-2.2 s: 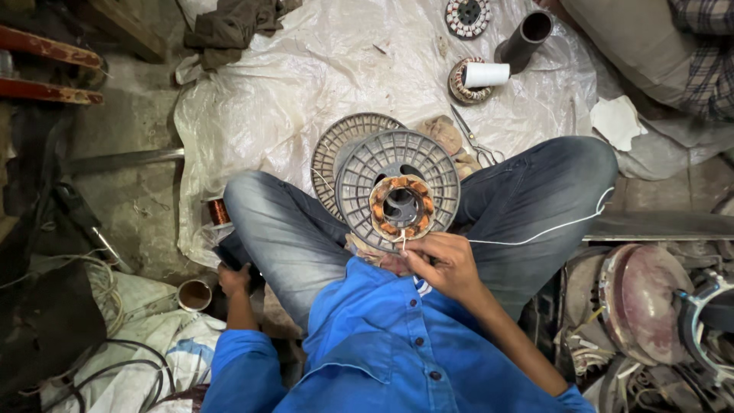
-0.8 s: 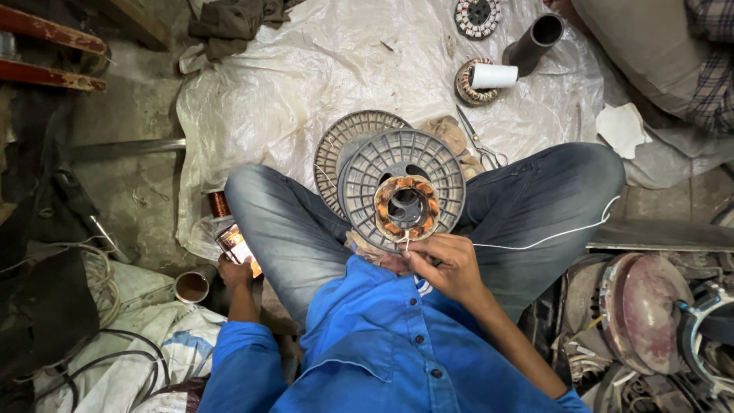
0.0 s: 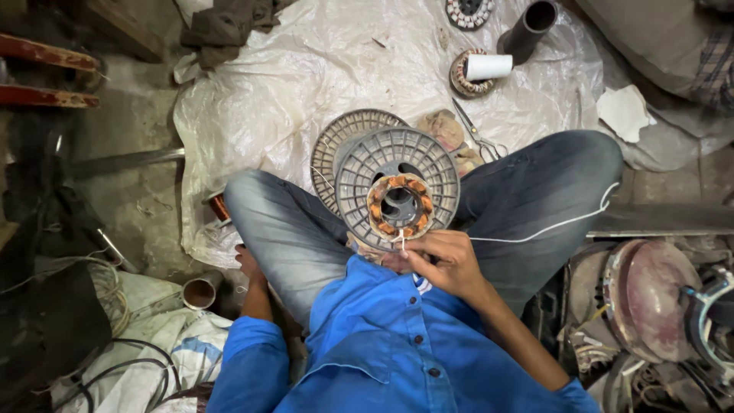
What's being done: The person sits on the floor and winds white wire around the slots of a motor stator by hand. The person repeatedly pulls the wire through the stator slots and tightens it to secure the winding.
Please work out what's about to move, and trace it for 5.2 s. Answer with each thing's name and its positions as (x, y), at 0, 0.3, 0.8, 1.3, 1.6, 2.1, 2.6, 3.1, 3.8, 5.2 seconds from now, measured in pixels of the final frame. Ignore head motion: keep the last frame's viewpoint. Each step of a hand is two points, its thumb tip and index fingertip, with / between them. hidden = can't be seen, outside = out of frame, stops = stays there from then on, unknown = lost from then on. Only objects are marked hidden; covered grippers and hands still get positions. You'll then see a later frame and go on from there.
white binding string: (505, 241) (504, 240) (509, 242) (515, 243) (513, 248) (504, 245) (504, 246) (488, 256) (496, 245) (470, 248)
copper-wound motor stator: (399, 205) (399, 205) (403, 203) (403, 204) (405, 206) (405, 204) (396, 201) (392, 190) (394, 192) (392, 203)
left hand: (262, 234)/(239, 238) (237, 226)/(226, 219) (388, 245)/(400, 231) (392, 244)/(401, 230) (389, 243)/(402, 233) (393, 242)/(403, 229) (381, 237)/(395, 221) (384, 224)/(389, 213) (379, 224)/(388, 212) (410, 285)/(410, 262)
right hand: (406, 256)/(405, 246) (407, 262)/(404, 251) (406, 261)/(406, 251) (400, 272)/(399, 260) (396, 283)/(396, 272) (393, 280)/(393, 273) (389, 281)/(386, 276) (380, 312)/(376, 303) (381, 292)/(384, 291) (530, 216)/(541, 212)

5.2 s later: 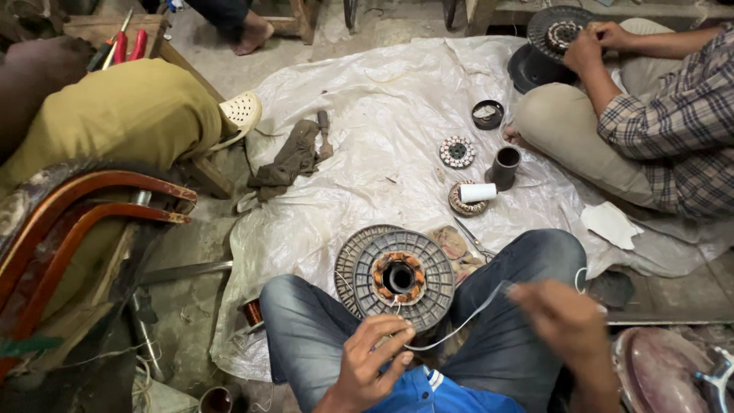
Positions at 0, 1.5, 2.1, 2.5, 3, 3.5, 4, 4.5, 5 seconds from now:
white binding string: (464, 324) (332, 290) (353, 272) (355, 277) (318, 331) (369, 409) (385, 397) (387, 391) (392, 393)
left hand: (415, 355)/(413, 333) (240, 309)/(242, 300) (387, 357)/(384, 349) (366, 339)/(365, 341) (422, 375)/(412, 368) (355, 335)/(355, 327) (396, 328)/(394, 323) (393, 310)/(387, 303) (397, 317)/(389, 312)
right hand: (512, 297)/(520, 293) (486, 284)/(488, 274) (409, 343)/(405, 329) (430, 317)/(428, 306) (457, 292)/(454, 274) (495, 285)/(490, 277) (417, 324)/(418, 314) (425, 293)/(425, 289) (416, 289)/(415, 285)

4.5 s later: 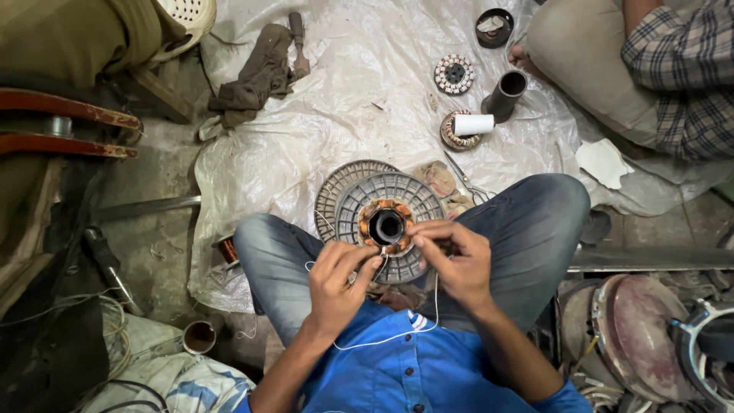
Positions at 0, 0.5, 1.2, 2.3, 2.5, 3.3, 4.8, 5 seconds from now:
white binding string: (373, 342) (378, 341) (383, 339) (444, 245) (421, 250) (436, 250) (471, 265) (473, 265)
left hand: (381, 260)/(374, 252) (385, 265)/(377, 261) (395, 288)/(394, 278) (360, 280)/(382, 287) (370, 288)/(387, 299) (363, 294)/(374, 298) (378, 252)/(378, 240) (377, 224)/(382, 211)
right hand: (417, 242)/(417, 237) (406, 235)/(406, 231) (417, 259)/(421, 243) (549, 212)/(590, 197) (427, 270)/(433, 247) (468, 246)/(469, 243) (399, 266)/(401, 262) (396, 271)/(398, 266)

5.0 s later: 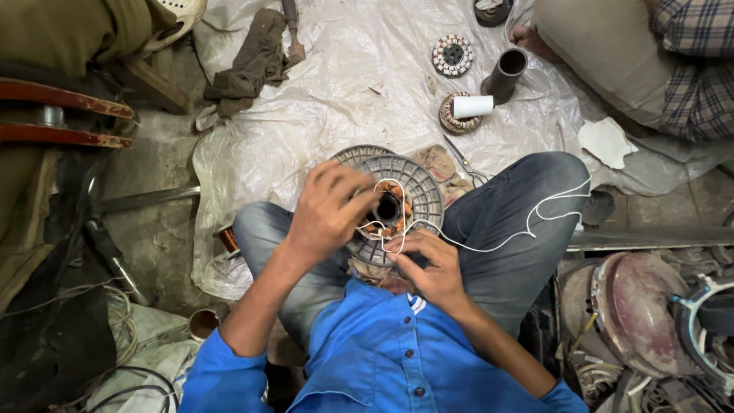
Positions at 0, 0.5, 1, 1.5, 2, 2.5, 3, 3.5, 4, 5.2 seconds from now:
white binding string: (470, 249) (468, 250) (467, 250) (466, 251) (469, 250) (472, 251) (414, 232) (484, 218) (482, 241) (480, 243)
left hand: (372, 209)/(377, 196) (367, 246)/(383, 233) (377, 244)/(376, 230) (378, 246)/(380, 234) (381, 242)/(370, 233) (381, 242)/(381, 227) stops
right hand: (393, 257)/(395, 251) (394, 258)/(395, 251) (392, 263)/(393, 256) (389, 266)/(391, 259) (386, 225)/(386, 220) (388, 222)/(390, 212) (420, 249)/(426, 241) (570, 208)/(595, 189) (385, 264)/(387, 256) (372, 280)/(378, 281)

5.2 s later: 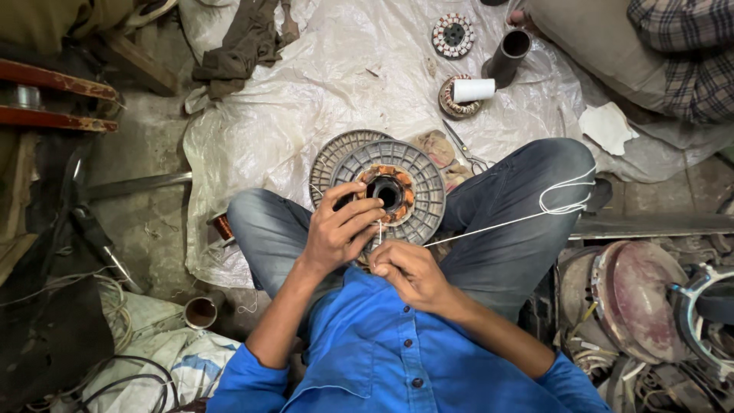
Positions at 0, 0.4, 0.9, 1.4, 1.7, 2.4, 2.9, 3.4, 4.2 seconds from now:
white binding string: (482, 229) (485, 222) (454, 238) (500, 232) (402, 194) (317, 214) (311, 227) (323, 263) (260, 258)
left hand: (380, 226)/(381, 212) (378, 224)/(381, 209) (394, 271)/(391, 263) (387, 295)/(388, 282) (257, 226)/(259, 225) (142, 234)/(165, 236) (231, 256)/(241, 262) (316, 240)/(314, 228) (374, 236)/(370, 229)
right hand: (372, 268)/(377, 268) (368, 278)/(377, 271) (493, 230)/(502, 226) (411, 277)/(417, 265) (535, 173)/(544, 173) (478, 205)/(481, 196) (542, 162)/(551, 152) (452, 210)/(448, 200) (400, 239)/(399, 229)

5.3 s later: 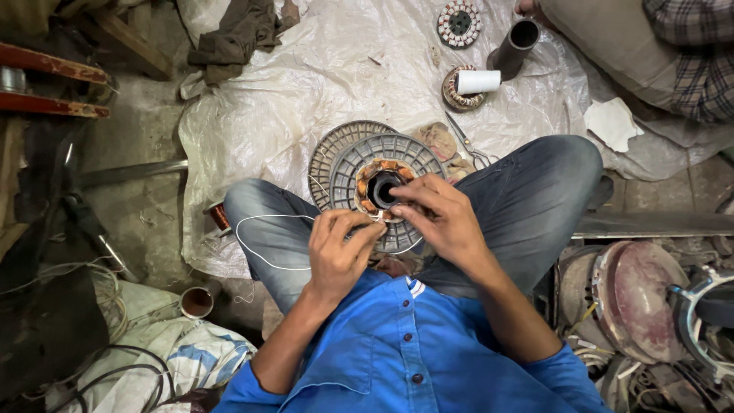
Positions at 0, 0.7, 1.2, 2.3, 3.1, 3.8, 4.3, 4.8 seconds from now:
white binding string: (258, 254) (289, 221) (319, 227) (446, 206) (482, 188) (480, 201) (481, 202) (486, 199)
left hand: (380, 234)/(380, 225) (392, 287)/(400, 258) (386, 294)/(395, 280) (364, 256)/(375, 263) (368, 249)/(386, 248) (376, 225)/(377, 203) (383, 221)/(377, 207) (385, 227)/(384, 209)
right hand: (397, 213)/(395, 190) (380, 319)/(364, 299) (439, 258)/(430, 251) (531, 181)/(555, 163) (386, 258)/(387, 231) (390, 228)/(390, 219) (390, 206)/(391, 198) (400, 206)/(410, 196)

